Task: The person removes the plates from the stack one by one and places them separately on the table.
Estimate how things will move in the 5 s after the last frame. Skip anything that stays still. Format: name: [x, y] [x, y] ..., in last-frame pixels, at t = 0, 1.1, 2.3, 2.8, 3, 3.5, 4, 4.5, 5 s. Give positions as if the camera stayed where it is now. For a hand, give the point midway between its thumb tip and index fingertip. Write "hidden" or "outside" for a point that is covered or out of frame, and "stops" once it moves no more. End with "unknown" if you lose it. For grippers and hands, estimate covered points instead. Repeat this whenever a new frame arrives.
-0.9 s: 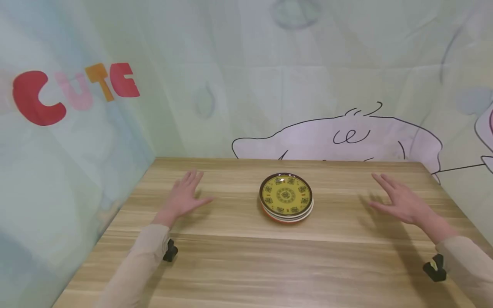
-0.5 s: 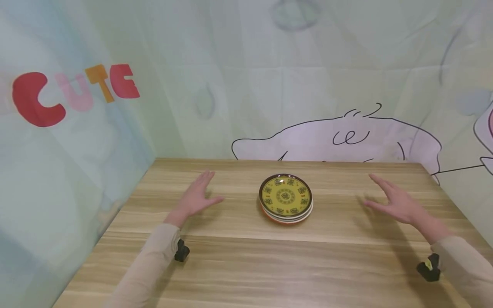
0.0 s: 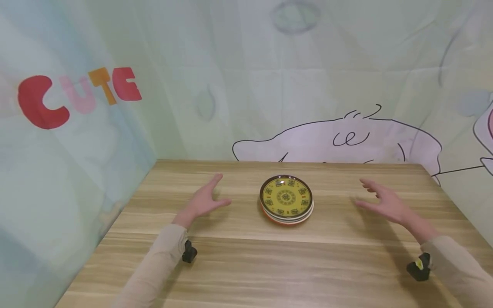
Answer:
left hand: [218, 186] [241, 193] [256, 198] stops
right hand: [348, 189] [324, 194] [300, 193] [296, 193] [296, 194] [298, 193] [300, 192] [302, 191] [305, 190]

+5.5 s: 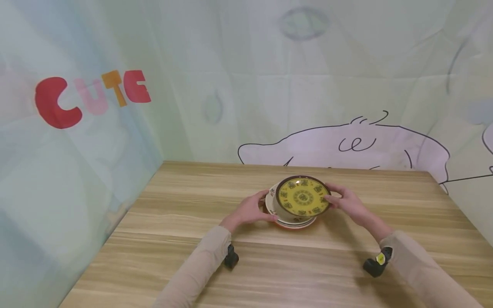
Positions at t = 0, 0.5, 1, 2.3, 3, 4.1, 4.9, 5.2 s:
yellow patterned plate with brown rim: [303, 198] [316, 192] [330, 192] [349, 202] stops
right hand: [315, 190] [328, 187] [343, 187] [360, 197] [358, 202] [358, 204] [356, 192] [346, 192]

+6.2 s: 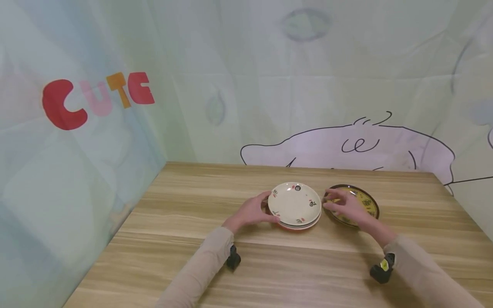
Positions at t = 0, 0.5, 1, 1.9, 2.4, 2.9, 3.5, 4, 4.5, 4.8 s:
cream plate with small floral motifs: [294, 204] [294, 204] [295, 204] [298, 204] [300, 204] [301, 204] [303, 203] [311, 202] [328, 199] [339, 198]
right hand: [315, 196] [307, 199] [305, 200] [309, 199] [311, 198] [313, 197] [315, 197] [324, 196] [341, 195] [352, 195]

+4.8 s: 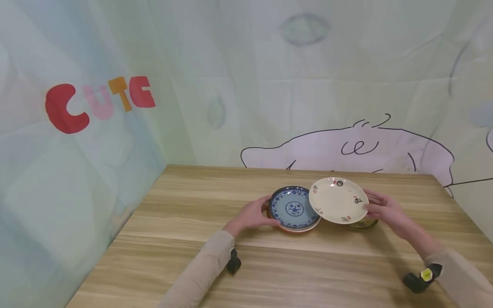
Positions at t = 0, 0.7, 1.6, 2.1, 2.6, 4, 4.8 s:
cream plate with small floral motifs: [339, 200] [369, 202] [398, 206] [410, 207] hidden [412, 214] [412, 215]
right hand: [352, 197] [382, 201] [411, 211] [424, 214] unknown

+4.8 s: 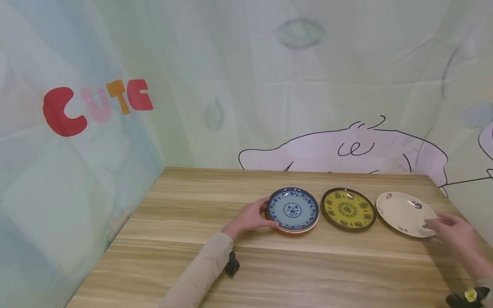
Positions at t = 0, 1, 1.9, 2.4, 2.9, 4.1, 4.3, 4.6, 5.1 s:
blue floral patterned plate: [293, 210] [293, 210] [293, 210] [293, 210] [293, 210] [301, 213] [301, 212] [303, 212] [313, 212]
right hand: [421, 215] [343, 200] [311, 206] [306, 207] [303, 207] [312, 206] [312, 205] [314, 205] [326, 206]

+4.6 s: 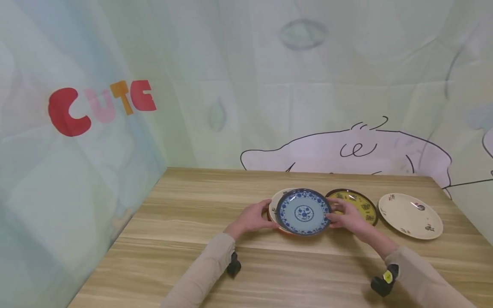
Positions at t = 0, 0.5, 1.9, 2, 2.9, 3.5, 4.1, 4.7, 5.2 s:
blue floral patterned plate: [304, 213] [315, 213] [363, 245] [366, 246] [373, 264] [372, 267] stops
right hand: [316, 206] [328, 207] [373, 231] [375, 232] [382, 247] [379, 249] [375, 249] [376, 243] [351, 225]

